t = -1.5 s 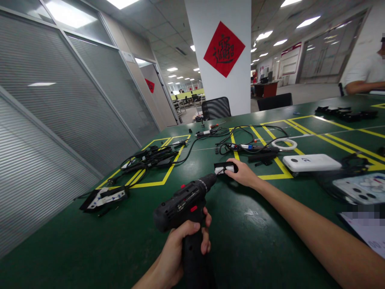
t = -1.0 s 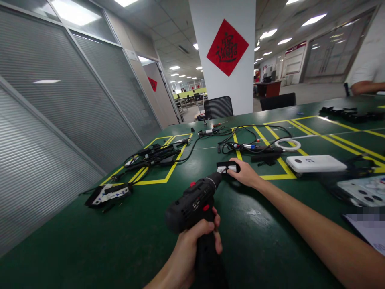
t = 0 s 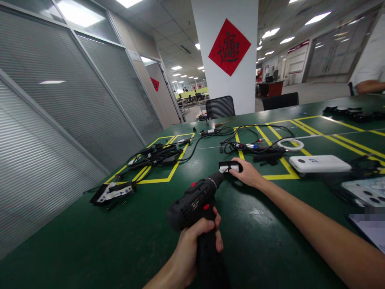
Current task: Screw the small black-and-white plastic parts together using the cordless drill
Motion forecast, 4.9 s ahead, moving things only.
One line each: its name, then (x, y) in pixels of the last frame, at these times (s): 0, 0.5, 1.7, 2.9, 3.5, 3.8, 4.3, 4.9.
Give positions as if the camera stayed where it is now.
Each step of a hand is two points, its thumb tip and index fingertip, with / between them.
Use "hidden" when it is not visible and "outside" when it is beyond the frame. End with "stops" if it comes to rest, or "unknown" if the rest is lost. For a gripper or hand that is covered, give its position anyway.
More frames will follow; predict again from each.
left hand: (213, 222)/(218, 214) (211, 221)/(218, 214) (205, 218)/(213, 213) stops

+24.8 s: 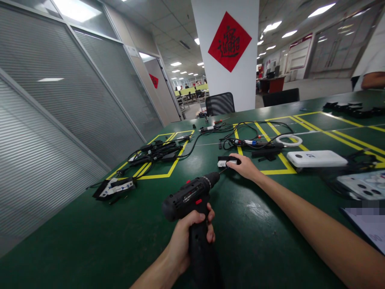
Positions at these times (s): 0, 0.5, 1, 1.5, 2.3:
black cordless drill: (195, 207) (196, 209) (188, 222) (244, 259) (247, 259)
left hand: (204, 215)/(211, 209) (205, 217)/(214, 210) (202, 237)/(210, 221) (219, 261)/(233, 239) (228, 178)/(227, 162)
right hand: (230, 163)/(229, 157) (229, 163)/(228, 157) (229, 164)/(229, 156) (236, 155)/(228, 155) (236, 162)/(228, 158)

